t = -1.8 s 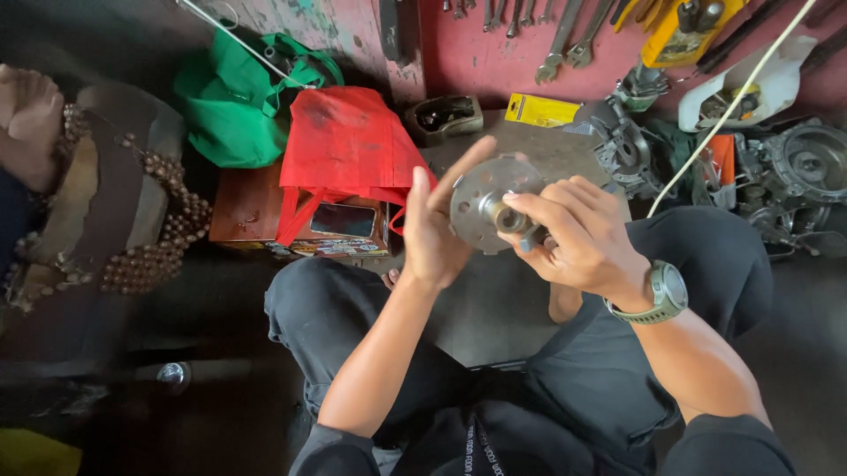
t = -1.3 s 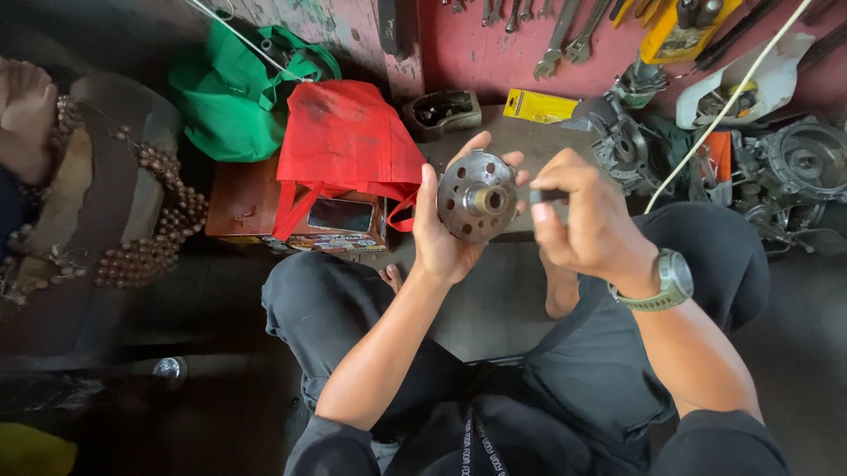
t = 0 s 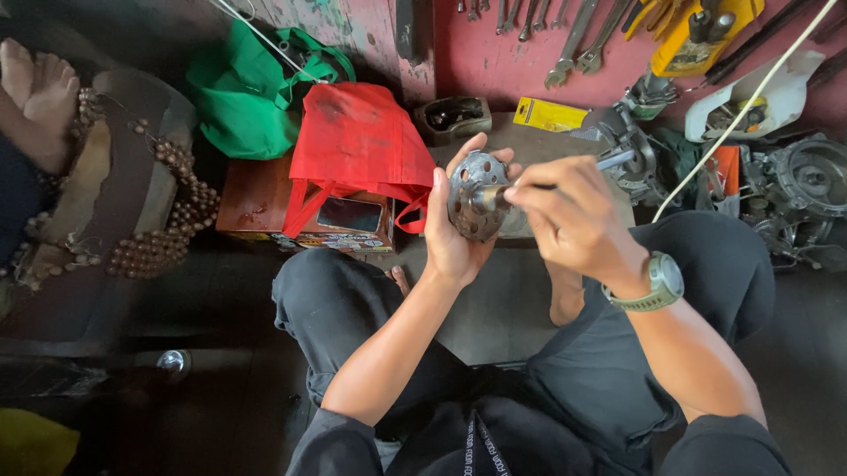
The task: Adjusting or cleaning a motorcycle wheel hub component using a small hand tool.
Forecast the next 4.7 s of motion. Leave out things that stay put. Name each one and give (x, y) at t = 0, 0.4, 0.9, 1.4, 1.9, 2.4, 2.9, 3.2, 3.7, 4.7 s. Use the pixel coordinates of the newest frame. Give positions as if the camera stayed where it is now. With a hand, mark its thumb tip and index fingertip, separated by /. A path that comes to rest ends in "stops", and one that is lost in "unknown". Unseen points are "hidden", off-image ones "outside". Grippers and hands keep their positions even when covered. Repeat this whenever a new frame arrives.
left hand: (431, 173)/(478, 133) (437, 182)/(474, 137) (450, 197)/(472, 142) (456, 201)/(471, 142) (461, 205)/(471, 143) (453, 205)/(462, 144) (449, 204)/(460, 143) (445, 204)/(459, 144) (443, 201)/(462, 143) (442, 200)/(467, 143)
right hand: (523, 193)/(511, 195) (529, 188)/(515, 194) (534, 185)/(522, 187) (523, 196)/(510, 194) (523, 197)/(507, 200) (526, 192)/(508, 195) (526, 190)/(507, 196) (528, 190)/(508, 196) (529, 191)/(507, 200) (521, 208)/(501, 215)

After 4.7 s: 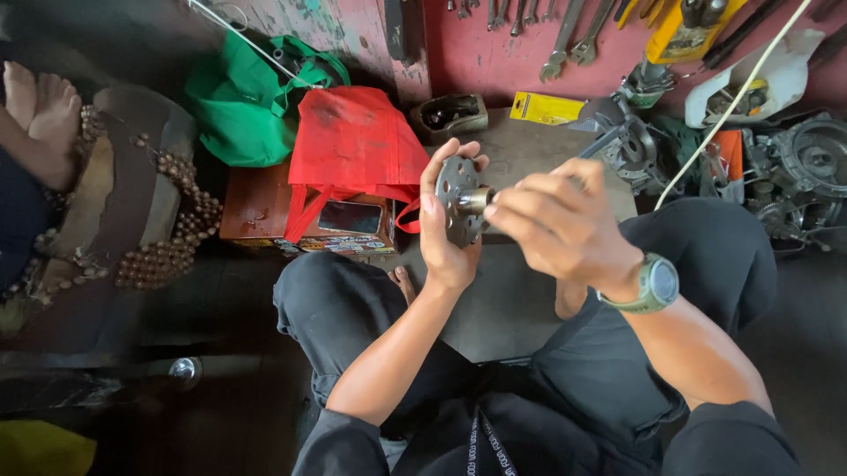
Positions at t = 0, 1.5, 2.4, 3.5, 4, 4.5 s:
long flat metal file: (561, 165) (571, 169) (586, 167) (567, 190) (568, 176) (565, 160)
left hand: (430, 200)/(455, 142) (406, 189)/(459, 138) (405, 184)/(463, 130) (415, 187)/(469, 135) stops
right hand: (509, 206)/(489, 213) (536, 178)/(518, 180) (535, 177)/(521, 182) (508, 206)/(499, 214) (520, 191)/(502, 199) (520, 186)/(494, 194)

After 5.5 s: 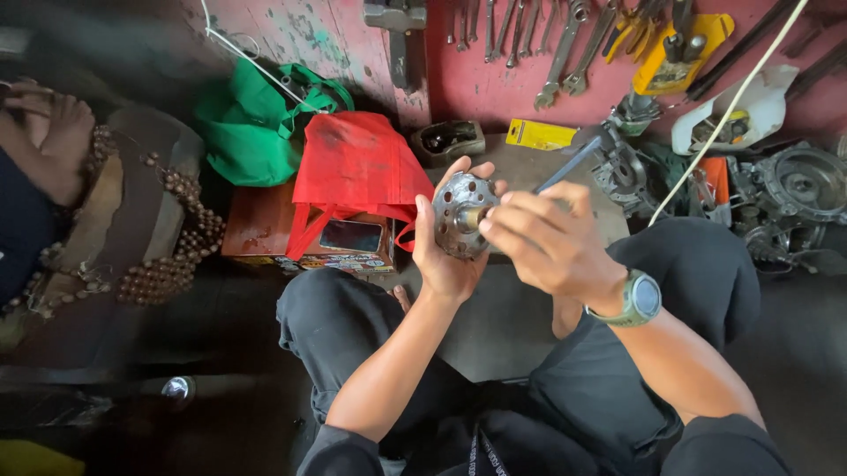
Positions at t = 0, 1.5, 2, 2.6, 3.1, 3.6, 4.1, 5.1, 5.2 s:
left hand: (415, 200)/(463, 155) (417, 199)/(464, 157) (411, 203)/(462, 155) (432, 206)/(474, 152) (434, 215)/(472, 156) (441, 208)/(458, 152) (446, 206)/(461, 155) stops
right hand: (501, 223)/(481, 224) (508, 217)/(489, 221) (509, 211)/(486, 215) (506, 214)/(483, 219) (510, 202)/(491, 203) (508, 210)/(491, 212) (511, 211)/(492, 216) (521, 203)/(497, 206) (520, 209)/(497, 213)

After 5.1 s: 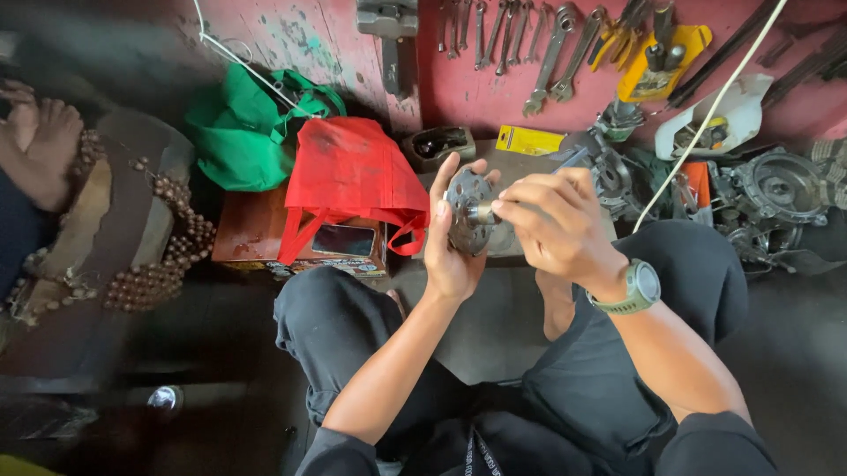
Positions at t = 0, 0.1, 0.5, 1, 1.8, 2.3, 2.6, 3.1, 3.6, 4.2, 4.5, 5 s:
left hand: (440, 207)/(452, 156) (441, 207)/(453, 155) (440, 204)/(459, 157) (434, 204)/(460, 157) (429, 203)/(461, 159) (435, 205)/(462, 158) (434, 208)/(458, 157) (436, 212)/(453, 157) (436, 215)/(454, 160) (446, 223)/(451, 162) (451, 228)/(452, 164) (452, 233)/(449, 165)
right hand: (511, 201)/(489, 205) (511, 207)/(488, 211) (501, 219)/(480, 221) (498, 218)/(481, 220) (501, 206)/(482, 211) (492, 224)/(478, 228) (497, 222)/(480, 222) (498, 222)/(477, 226) (510, 210)/(484, 215) (510, 210)/(484, 216) (505, 216)/(485, 223) (511, 210)/(489, 217)

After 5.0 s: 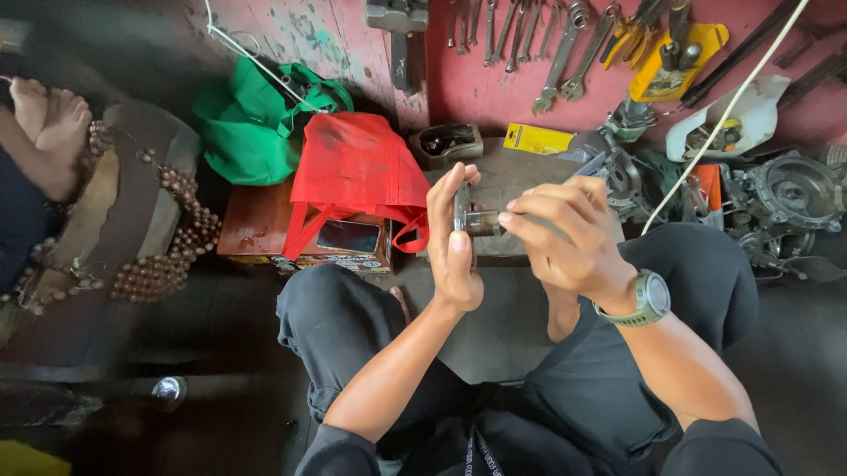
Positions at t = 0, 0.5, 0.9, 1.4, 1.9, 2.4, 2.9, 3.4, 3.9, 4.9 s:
right hand: (521, 212)/(498, 218) (512, 221)/(492, 224) (517, 218)/(495, 220) (513, 218)/(493, 223) (508, 229)/(488, 235) (512, 223)/(488, 227) (517, 215)/(492, 220) (512, 222)/(492, 227) (503, 234)/(487, 238) (516, 221)/(494, 223)

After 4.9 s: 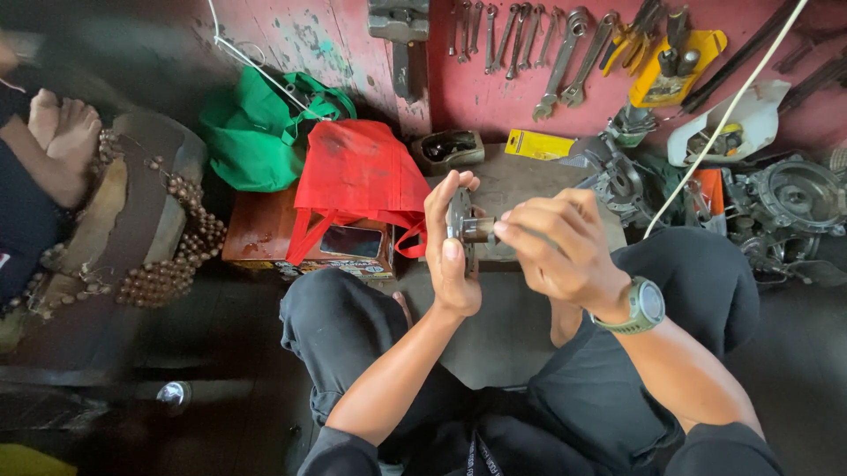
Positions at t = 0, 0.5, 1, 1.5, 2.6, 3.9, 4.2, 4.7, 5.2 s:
left hand: (452, 239)/(451, 171) (451, 238)/(450, 171) (453, 238)/(452, 172) (454, 237)/(453, 170) (454, 238)/(453, 171) (445, 239)/(460, 166) (442, 240)/(461, 167) (440, 237)/(466, 169) (442, 235)/(468, 167)

